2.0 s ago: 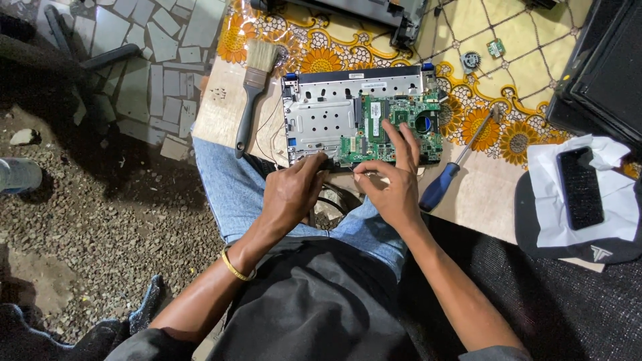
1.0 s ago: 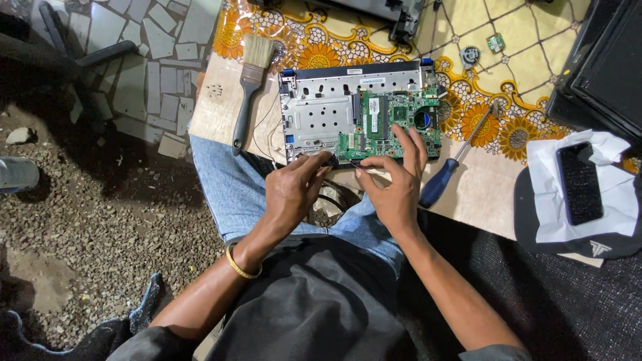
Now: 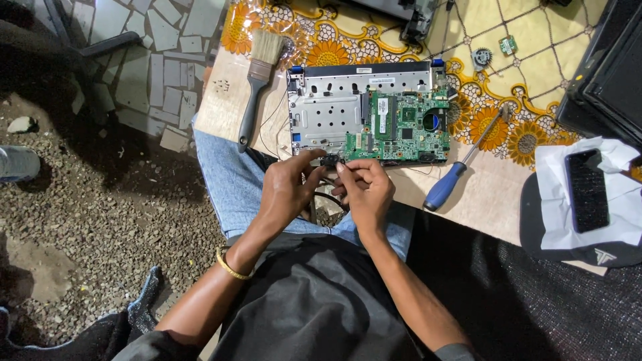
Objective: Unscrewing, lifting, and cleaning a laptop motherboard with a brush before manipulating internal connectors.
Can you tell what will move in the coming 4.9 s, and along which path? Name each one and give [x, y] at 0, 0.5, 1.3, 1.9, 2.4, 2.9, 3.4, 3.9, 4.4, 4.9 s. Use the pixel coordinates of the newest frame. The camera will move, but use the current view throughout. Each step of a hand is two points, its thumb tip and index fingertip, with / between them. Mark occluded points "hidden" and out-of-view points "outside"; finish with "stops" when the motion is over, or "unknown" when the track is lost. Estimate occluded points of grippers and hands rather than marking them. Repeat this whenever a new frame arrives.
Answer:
small black laptop speaker with wire: [330, 160] [336, 162] [332, 161] [335, 165] [332, 162] [338, 165] [339, 164] [340, 178] [333, 175] [337, 164]
left hand: [321, 170]/[326, 152] [328, 174]/[336, 156] [329, 171]/[334, 154] [323, 177]/[328, 152] [312, 184]/[321, 159] [324, 179]/[330, 157] [333, 172]/[333, 157] [333, 188]/[339, 180] [328, 175]/[330, 155] [331, 170]/[329, 159]
right hand: [340, 167]/[345, 170] [343, 172]/[344, 168] [342, 169]/[346, 167] [341, 166]/[347, 168] [341, 164]/[351, 167] [349, 171]/[353, 169] [351, 173]/[353, 166] [349, 186]/[351, 178] [348, 189]/[353, 186] [346, 177]/[351, 162]

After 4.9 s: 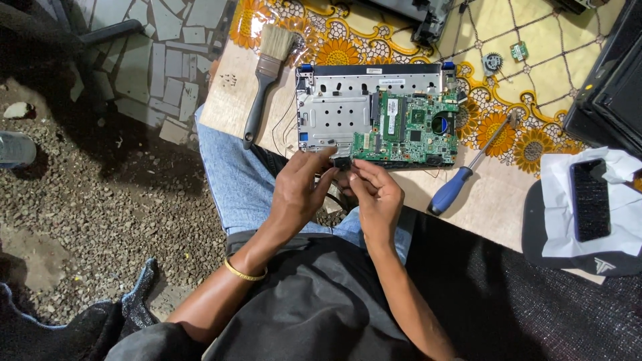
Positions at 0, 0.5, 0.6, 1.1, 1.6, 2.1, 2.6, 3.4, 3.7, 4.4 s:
small black laptop speaker with wire: [342, 162] [343, 158] [345, 159] [339, 161] [341, 161] [345, 161] [348, 162] [350, 186] [340, 215] [335, 194]
left hand: [337, 168]/[336, 158] [341, 157]/[338, 148] [342, 160]/[339, 151] [333, 166]/[332, 160] [334, 159]/[335, 159] [335, 158]/[338, 161] [338, 162]/[345, 162] [343, 188]/[347, 184] [335, 220]/[338, 212] [330, 199]/[327, 191]
right hand: [350, 176]/[356, 160] [361, 168]/[360, 158] [364, 168]/[364, 160] [347, 175]/[348, 166] [355, 175]/[347, 171] [352, 170]/[357, 165] [357, 168]/[360, 166] [356, 189]/[355, 175] [347, 219]/[348, 213] [342, 199]/[346, 196]

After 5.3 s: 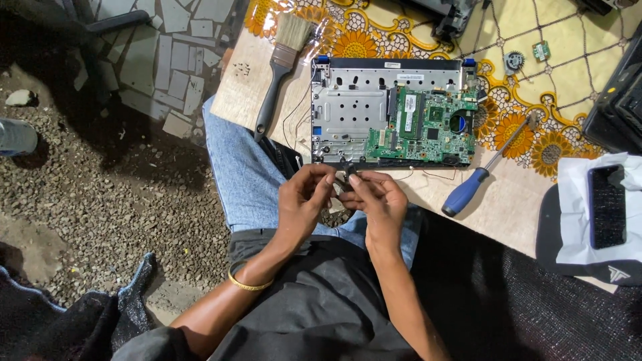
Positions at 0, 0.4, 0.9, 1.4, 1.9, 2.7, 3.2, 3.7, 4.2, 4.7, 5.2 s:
small black laptop speaker with wire: [349, 171] [341, 164] [339, 159] [333, 157] stops
left hand: [330, 177]/[335, 172] [322, 179]/[326, 166] [333, 165]/[333, 150] [329, 165]/[330, 148] [325, 159]/[325, 147] [323, 161]/[327, 145] [325, 159]/[326, 144] [327, 160]/[326, 148] [327, 160]/[333, 145] stops
right hand: [353, 178]/[360, 175] [343, 172]/[353, 164] [352, 166]/[356, 162] [343, 161]/[347, 156] [340, 161]/[344, 153] [336, 157]/[344, 150] [338, 160]/[346, 150] [340, 164]/[347, 149] [342, 164]/[349, 149] [346, 162]/[351, 148] [347, 163]/[350, 151]

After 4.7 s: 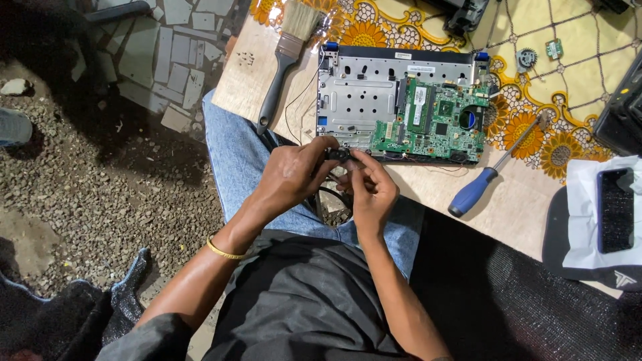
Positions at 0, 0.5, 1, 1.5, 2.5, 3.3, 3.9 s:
left hand: [331, 161]/[335, 142] [331, 163]/[338, 145] [330, 165]/[332, 145] [336, 145]/[338, 135] [343, 154]/[350, 150] [369, 145]/[378, 133] [372, 155]/[378, 134]
right hand: [350, 164]/[355, 150] [351, 164]/[353, 152] [343, 161]/[350, 155] [353, 168]/[350, 165] [392, 167]/[397, 162] [458, 170]/[477, 154] [480, 182]/[487, 163]

